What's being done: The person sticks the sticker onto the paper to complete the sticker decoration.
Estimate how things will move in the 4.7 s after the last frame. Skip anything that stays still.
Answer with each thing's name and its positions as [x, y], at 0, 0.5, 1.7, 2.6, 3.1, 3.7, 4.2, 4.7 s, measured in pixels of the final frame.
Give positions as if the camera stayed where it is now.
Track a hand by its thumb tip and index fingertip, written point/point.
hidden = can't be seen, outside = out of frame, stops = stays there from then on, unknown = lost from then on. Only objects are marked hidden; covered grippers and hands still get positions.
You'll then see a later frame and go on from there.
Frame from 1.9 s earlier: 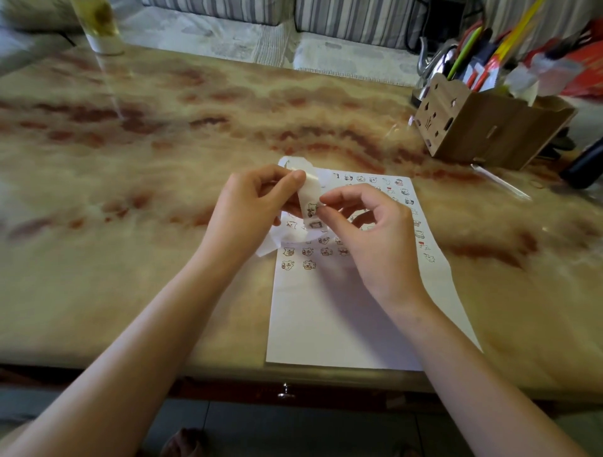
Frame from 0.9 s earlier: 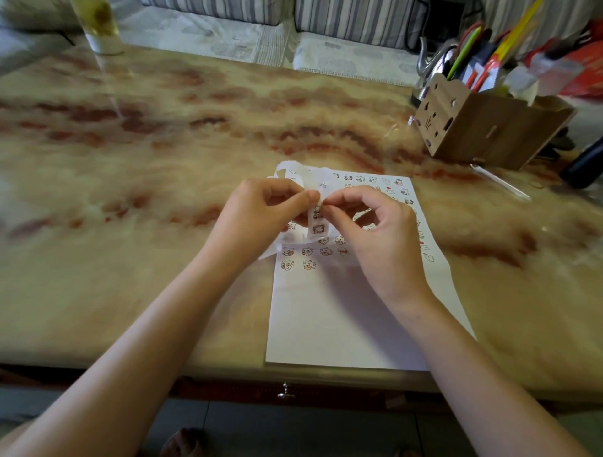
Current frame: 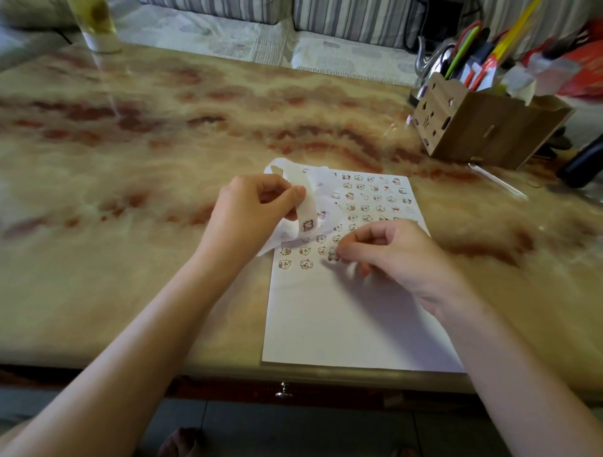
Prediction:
white sticker backing strip: [306, 193] [307, 194] [307, 193] [306, 189] [313, 191] [317, 187] [318, 189] [312, 193]
small dark red cartoon sticker: [334, 255] [327, 265] stops
square-framed cartoon sticker: [308, 224] [309, 224] [308, 224] [310, 209] [317, 211] [324, 211] [322, 210] [350, 254]
left hand: [299, 185]/[302, 204] [299, 187]/[303, 207] [300, 187]/[304, 205] [292, 173]/[302, 188] [305, 170]/[317, 190] [319, 191]/[325, 203] [312, 188]/[315, 204] [303, 185]/[309, 201]
right hand: [335, 251]/[336, 253] [329, 260]/[328, 266] [321, 258]/[336, 252] [340, 212]/[342, 215] [324, 209]/[324, 202] [329, 206]/[330, 201] [328, 208]/[330, 208] [349, 249]/[352, 251]

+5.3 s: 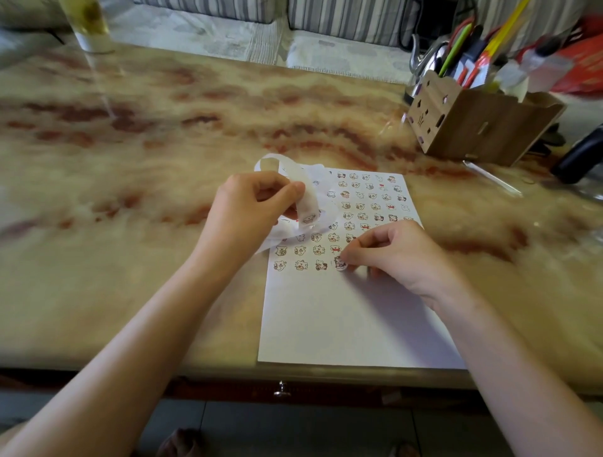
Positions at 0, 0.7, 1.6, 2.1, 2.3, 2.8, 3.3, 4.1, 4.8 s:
white sticker backing strip: [306, 192] [307, 192] [308, 192] [308, 192] [306, 192] [307, 191] [317, 191] [326, 191] [325, 191]
small red cartoon sticker: [308, 220] [309, 218] [309, 218] [309, 218] [308, 218] [309, 216] [322, 216] [330, 212] [329, 214]
left hand: [297, 183]/[303, 200] [298, 183]/[304, 199] [298, 184]/[303, 199] [299, 184]/[304, 199] [297, 184]/[304, 199] [297, 182]/[305, 197] [306, 176]/[316, 189] [323, 191]/[331, 204] [320, 192]/[328, 207]
right hand: [339, 257]/[340, 263] [336, 261]/[339, 266] [328, 259]/[342, 260] [327, 265]/[347, 248] [336, 265]/[350, 249] [333, 257]/[350, 245] [328, 209]/[332, 197] [336, 207]/[335, 200] [334, 207]/[337, 204]

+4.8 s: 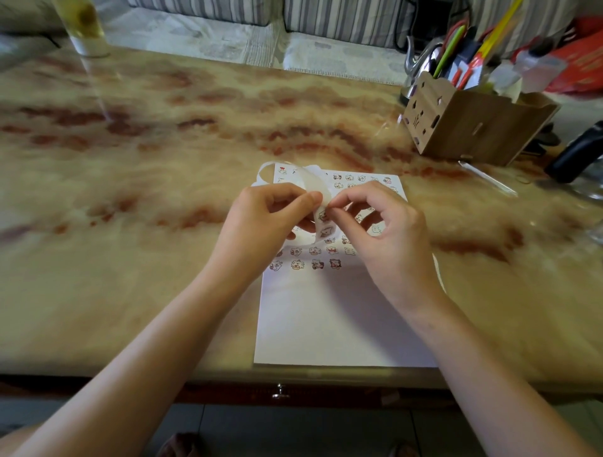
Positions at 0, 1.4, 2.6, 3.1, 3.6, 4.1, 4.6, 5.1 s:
small red cartoon sticker: [324, 216] [354, 266] stops
round cartoon sticker: [326, 232] [319, 227] [320, 227] [320, 227] [321, 227] [325, 223] [331, 222] [333, 221]
left hand: [315, 195]/[323, 209] [305, 192]/[311, 206] [304, 192]/[312, 207] [305, 193]/[313, 207] [306, 194]/[313, 208] [305, 187]/[313, 205] [313, 181]/[322, 208] [325, 201]/[328, 214]
right hand: [330, 209]/[332, 206] [352, 260]/[352, 266] [343, 266]/[356, 263] [342, 269]/[359, 252] [350, 257]/[362, 250] [355, 211]/[356, 219] [337, 218]/[339, 210] [338, 218]/[337, 212]

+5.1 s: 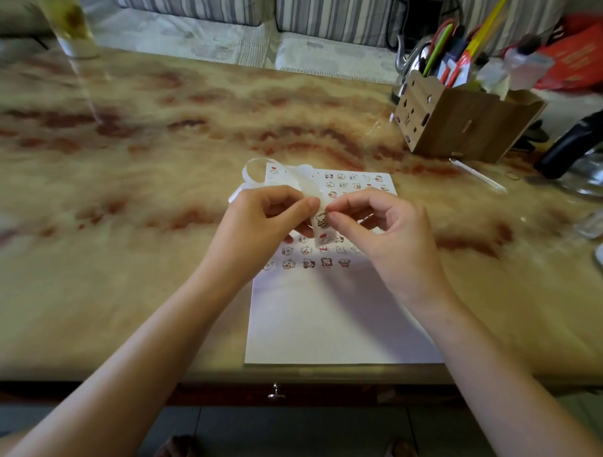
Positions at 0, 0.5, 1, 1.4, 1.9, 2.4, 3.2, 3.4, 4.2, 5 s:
round cartoon sticker: [322, 220] [321, 224] [368, 250] [364, 262] stops
cartoon sticker with red spot: [323, 237] [322, 237] [314, 233] [315, 232] [315, 232] [314, 233] [313, 234] [314, 234] [319, 233] [331, 224]
left hand: [314, 199]/[318, 212] [314, 203]/[316, 218] [301, 199]/[305, 215] [301, 198]/[305, 214] [302, 198]/[306, 214] [300, 198]/[304, 214] [300, 198]/[304, 216] [302, 199]/[306, 216] [300, 197]/[304, 214] [319, 204]/[323, 222]
right hand: [328, 216]/[327, 210] [325, 220]/[327, 220] [366, 247]/[368, 247] [361, 256]/[363, 260] [361, 261]/[363, 263] [358, 262]/[361, 265] [355, 262]/[368, 249] [358, 267]/[369, 252] [362, 249]/[372, 247] [334, 220]/[335, 213]

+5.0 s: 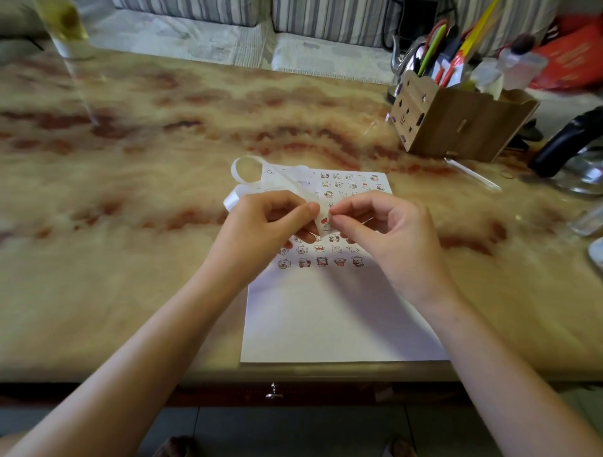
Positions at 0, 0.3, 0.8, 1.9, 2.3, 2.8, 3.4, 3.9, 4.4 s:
cartoon sticker with red spot: [326, 223] [325, 226] [334, 220] [375, 263] [375, 265] [374, 265] [372, 264] hidden hidden
left hand: [314, 203]/[318, 221] [314, 206]/[319, 221] [308, 207]/[313, 223] [301, 207]/[308, 223] stops
right hand: [329, 219]/[329, 212] [328, 222]/[327, 218] [336, 221]/[342, 222] [373, 258]/[375, 260] [372, 261]/[374, 263] [371, 262]/[373, 263] [362, 263]/[377, 255] [361, 269]/[381, 249] [350, 268]/[379, 247]

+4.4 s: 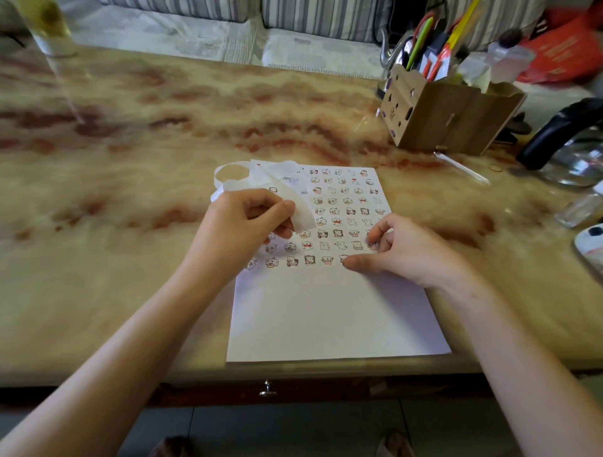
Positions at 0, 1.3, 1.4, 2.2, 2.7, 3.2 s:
white sticker backing strip: [293, 198] [261, 198] [255, 201] [158, 193] outside outside
left hand: [287, 201]/[294, 218] [269, 236]/[251, 178] [264, 236]/[254, 192] [158, 187]/[163, 167] outside outside
right hand: [339, 263]/[368, 242] [268, 222]/[276, 158] [266, 222]/[266, 172] [173, 179]/[161, 153] outside outside

